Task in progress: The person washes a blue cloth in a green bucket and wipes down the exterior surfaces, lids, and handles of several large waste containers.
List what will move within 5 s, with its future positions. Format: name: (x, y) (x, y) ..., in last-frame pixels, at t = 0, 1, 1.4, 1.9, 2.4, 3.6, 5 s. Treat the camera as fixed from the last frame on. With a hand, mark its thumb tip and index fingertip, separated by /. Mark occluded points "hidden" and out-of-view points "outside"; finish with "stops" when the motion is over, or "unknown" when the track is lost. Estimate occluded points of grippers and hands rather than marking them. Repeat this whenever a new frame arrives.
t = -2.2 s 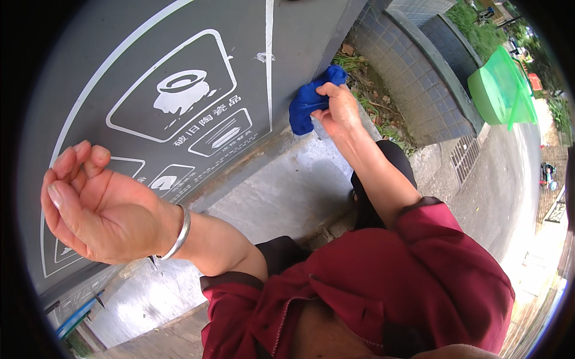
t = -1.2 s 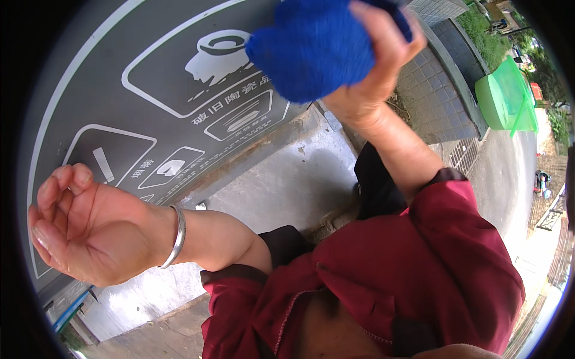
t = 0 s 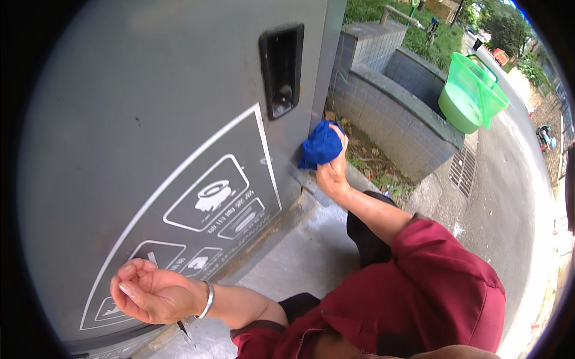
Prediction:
blue cloth: (322, 145) hidden outside (291, 184) (286, 219) (249, 254) (189, 299)
left hand: (120, 289)/(111, 275) (128, 281)/(119, 271) (130, 301)/(115, 282) (115, 298)/(109, 280) (108, 292)/(108, 277) (142, 317)/(138, 302) (180, 305)/(184, 303)

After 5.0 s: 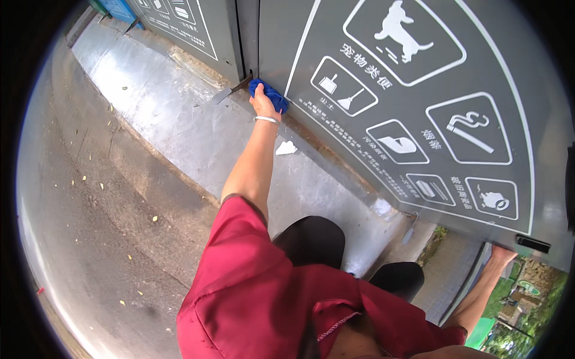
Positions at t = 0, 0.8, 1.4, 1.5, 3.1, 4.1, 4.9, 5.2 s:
blue cloth: (270, 95) (344, 158) (381, 147) (374, 143) hidden hidden hidden (260, 67)
left hand: (261, 85)/(259, 88) (337, 145)/(331, 142) (383, 164)/(387, 149) (373, 157)/(383, 150) unknown
right hand: (522, 235)/(517, 222) (524, 233)/(520, 219) (521, 235)/(519, 223) (521, 233)/(519, 221) (515, 231)/(512, 217) (513, 226)/(510, 210) (516, 232)/(514, 217) (516, 228)/(513, 215)

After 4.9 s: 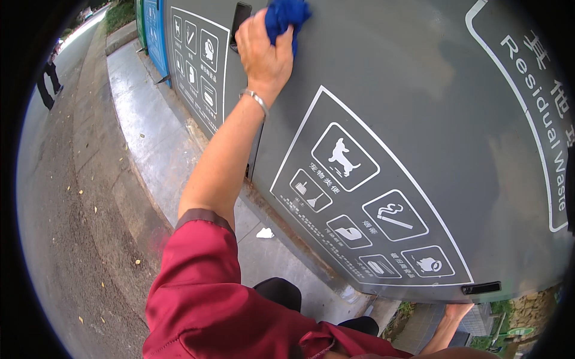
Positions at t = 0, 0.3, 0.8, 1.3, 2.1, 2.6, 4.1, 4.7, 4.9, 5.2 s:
blue cloth: (287, 18) (255, 163) (256, 158) (257, 152) (245, 71) outside (240, 167) (242, 152) (246, 147) (239, 154)
left hand: (289, 33)/(271, 12) (255, 156)/(247, 150) (302, 31)/(282, 9) (250, 146)/(241, 148) (239, 69)/(225, 63) outside (231, 153)/(230, 156) (244, 144)/(244, 146) (244, 142)/(239, 142) (241, 151)/(239, 151)

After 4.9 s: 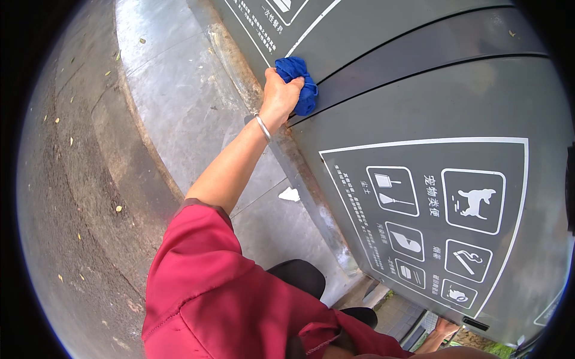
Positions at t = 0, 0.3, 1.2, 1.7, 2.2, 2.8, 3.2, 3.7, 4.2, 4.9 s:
blue cloth: (298, 83) (286, 90) (449, 118) (533, 178) hidden hidden hidden hidden hidden hidden
left hand: (299, 77)/(288, 73) (290, 86)/(289, 86) (451, 136)/(446, 93) (552, 164)/(540, 130) unknown
right hand: (462, 313)/(462, 303) (460, 312)/(460, 302) (457, 307)/(459, 298) (450, 304)/(446, 294) (451, 330)/(442, 326) outside/(430, 358) outside/(460, 355) unknown

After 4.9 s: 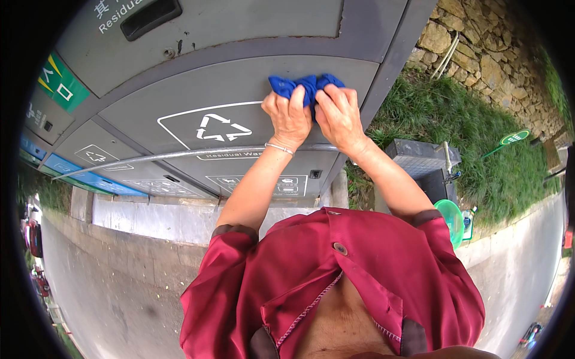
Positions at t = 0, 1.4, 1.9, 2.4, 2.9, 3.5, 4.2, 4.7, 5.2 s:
blue cloth: (306, 87) (219, 127) (273, 139) (298, 148) (247, 144) (239, 126) (288, 147) (386, 77) hidden
left hand: (307, 100)/(303, 85) (203, 130)/(207, 125) (259, 141)/(248, 133) (279, 143)/(265, 139) (240, 142)/(225, 148) (226, 116)/(204, 126) (276, 133)/(266, 129) (370, 102)/(356, 65) (228, 137)/(222, 128)
right hand: (318, 108)/(316, 92) (403, 77)/(415, 61) (373, 76)/(396, 53) (369, 79)/(395, 52) (364, 82)/(391, 52) (367, 83)/(393, 52) (379, 114)/(387, 90) (381, 97)/(403, 74) unknown

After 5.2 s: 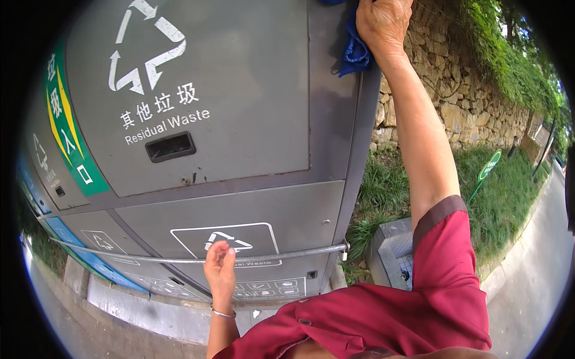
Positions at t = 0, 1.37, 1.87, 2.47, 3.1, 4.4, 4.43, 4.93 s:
blue cloth: (355, 45) (214, 2) outside (127, 33) outside (241, 66) (238, 53) (124, 125)
left hand: (234, 250)/(228, 242) (151, 186)/(141, 175) (194, 164)/(181, 147) (199, 169)/(187, 155) (202, 176)/(184, 149) (187, 170)/(176, 162) (188, 170)/(178, 162) (192, 182)/(185, 176)

